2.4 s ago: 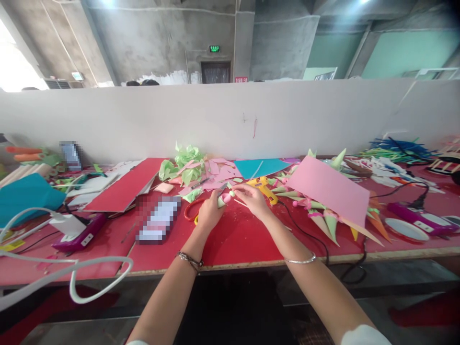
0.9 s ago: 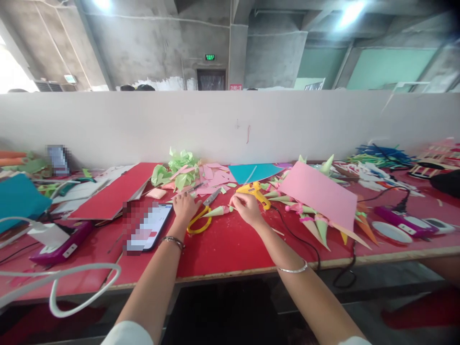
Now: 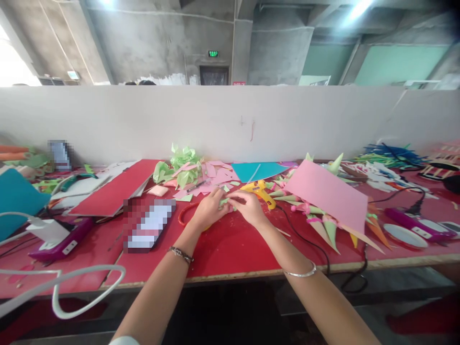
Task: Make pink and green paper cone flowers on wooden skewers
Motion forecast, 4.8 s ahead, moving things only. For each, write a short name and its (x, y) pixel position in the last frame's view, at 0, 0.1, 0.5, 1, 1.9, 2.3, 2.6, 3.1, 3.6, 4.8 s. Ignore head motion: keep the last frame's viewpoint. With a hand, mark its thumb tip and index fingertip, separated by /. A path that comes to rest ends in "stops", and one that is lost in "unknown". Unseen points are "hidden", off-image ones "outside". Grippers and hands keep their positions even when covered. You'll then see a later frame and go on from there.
green paper cone flower with pink trim: (227, 208) (228, 207) (221, 216) (224, 218) (223, 224) (223, 220) (224, 211) (228, 203) stops
crumpled light green paper piece: (223, 202) (223, 202) hidden hidden (193, 209) stops
left hand: (227, 204)/(228, 199) (228, 204)/(229, 200) (229, 199)/(229, 206) (227, 195)/(227, 204) (236, 213)/(232, 205) (229, 213)/(228, 193) (228, 212)/(227, 196) (232, 202)/(234, 198) (236, 202)/(236, 195) (236, 205)/(237, 194)
right hand: (229, 200)/(225, 198) (229, 199)/(227, 199) (230, 198)/(225, 197) (233, 195)/(230, 198) (238, 190)/(237, 191) (241, 188)/(239, 190) (239, 190)/(237, 189) (238, 190)/(234, 188) (233, 195)/(230, 195) (233, 193)/(237, 196)

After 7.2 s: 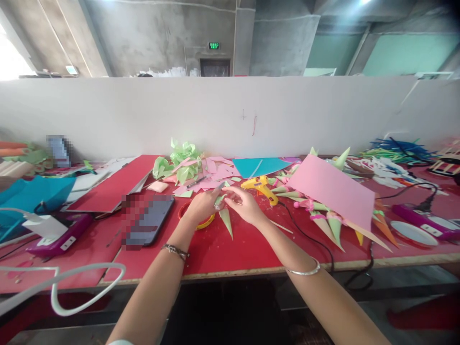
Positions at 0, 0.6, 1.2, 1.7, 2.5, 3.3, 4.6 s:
green paper cone flower with pink trim: (225, 218) (225, 218) (225, 218) (225, 218) (226, 201) (229, 197) (230, 199)
crumpled light green paper piece: (218, 201) (221, 201) (205, 197) (193, 195) stops
left hand: (225, 202)/(222, 197) (227, 204)/(228, 201) (216, 194)/(211, 185) (232, 212)/(226, 193) (229, 204)/(230, 194) (236, 199)/(235, 193) (238, 201)/(238, 189)
right hand: (226, 199)/(222, 192) (228, 199)/(227, 199) (233, 189)/(232, 192) (236, 188)/(232, 189) (236, 189)/(233, 189) (234, 190)/(233, 188) (234, 191)/(233, 183)

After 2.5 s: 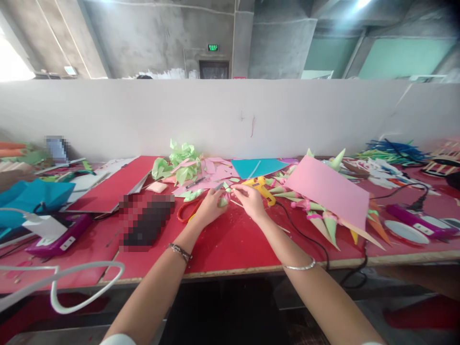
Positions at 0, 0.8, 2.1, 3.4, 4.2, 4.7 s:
green paper cone flower with pink trim: (224, 201) (227, 198) (228, 199) (232, 200) (219, 215) (219, 215)
crumpled light green paper piece: (193, 196) (193, 196) (193, 196) hidden (215, 197) (219, 201)
left hand: (227, 205)/(228, 194) (234, 199)/(233, 193) (236, 201)/(236, 190) (208, 189)/(205, 188) (223, 202)/(217, 196) (225, 202)/(221, 198)
right hand: (234, 190)/(231, 189) (232, 190)/(231, 189) (232, 191)/(232, 183) (232, 189)/(228, 200) (226, 194)/(226, 198) (225, 197)/(224, 197)

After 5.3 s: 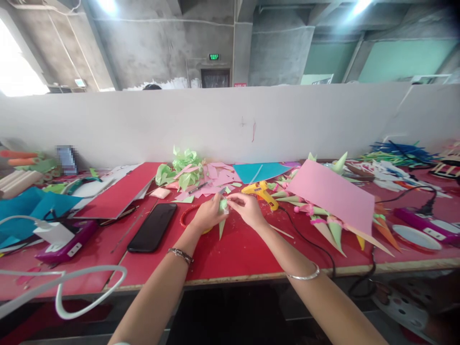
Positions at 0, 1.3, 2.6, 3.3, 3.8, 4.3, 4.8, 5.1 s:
green paper cone flower with pink trim: (222, 222) (222, 222) (221, 221) (223, 205) (226, 205) (230, 205) stops
crumpled light green paper piece: (224, 204) (222, 200) (185, 200) stops
left hand: (227, 211)/(223, 201) (227, 199)/(226, 202) (226, 214)/(225, 207) (232, 199)/(229, 205) unknown
right hand: (228, 201)/(226, 199) (230, 197)/(228, 200) (234, 194)/(233, 197) (233, 196)/(229, 192) (236, 194)/(234, 191) (233, 196)/(230, 194) stops

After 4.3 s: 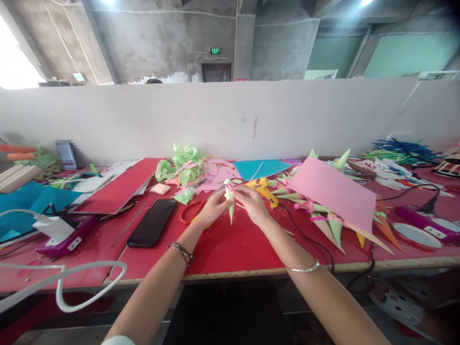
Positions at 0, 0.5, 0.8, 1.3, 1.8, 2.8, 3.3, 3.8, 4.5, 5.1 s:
green paper cone flower with pink trim: (230, 201) (232, 202) (232, 203) (229, 207) (236, 206) (239, 212) stops
crumpled light green paper piece: (185, 196) (185, 196) (185, 196) (185, 196) (197, 195) (221, 195) (224, 200) (219, 194) (193, 204) (193, 204)
left hand: (236, 199)/(238, 193) (231, 199)/(237, 195) (236, 201)/(239, 193) (234, 204)/(236, 198) (203, 194)/(199, 185) (224, 200)/(222, 188) (226, 202)/(225, 192) (222, 197)/(220, 189) (225, 202)/(226, 190) (226, 201)/(226, 194)
right hand: (233, 193)/(230, 191) (234, 192)/(231, 190) (233, 193)/(233, 192) (231, 193)/(232, 195) (233, 196)/(234, 201) (229, 196)/(224, 191) (228, 200)/(225, 196) (241, 186)/(240, 188) (234, 193)/(234, 189) (235, 191)/(233, 191)

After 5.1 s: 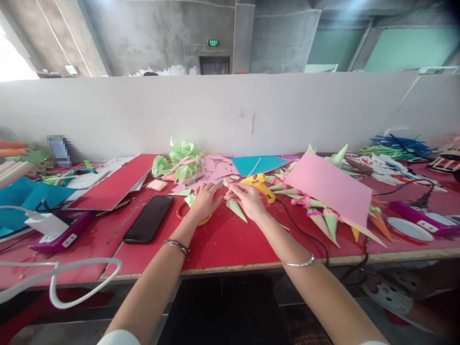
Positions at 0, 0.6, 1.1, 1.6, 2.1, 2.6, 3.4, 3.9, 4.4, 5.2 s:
green paper cone flower with pink trim: (235, 208) (235, 208) (235, 208) (235, 208) (235, 208) (235, 208) (235, 208) (232, 202) (229, 196) (229, 194)
left hand: (223, 197)/(223, 190) (222, 196)/(223, 191) (221, 195)/(223, 191) (221, 195)/(222, 191) (219, 194)/(222, 191) (219, 195)/(222, 190) (218, 194)/(221, 190) (218, 194)/(221, 191) (216, 189)/(218, 187) (230, 198)/(231, 183)
right hand: (231, 186)/(230, 187) (229, 187)/(229, 190) (231, 186)/(228, 187) (230, 188)/(228, 191) (227, 191)/(228, 191) (229, 188)/(228, 191) (228, 194)/(223, 195) (227, 203)/(227, 195) (227, 200)/(226, 192) (227, 191)/(225, 181)

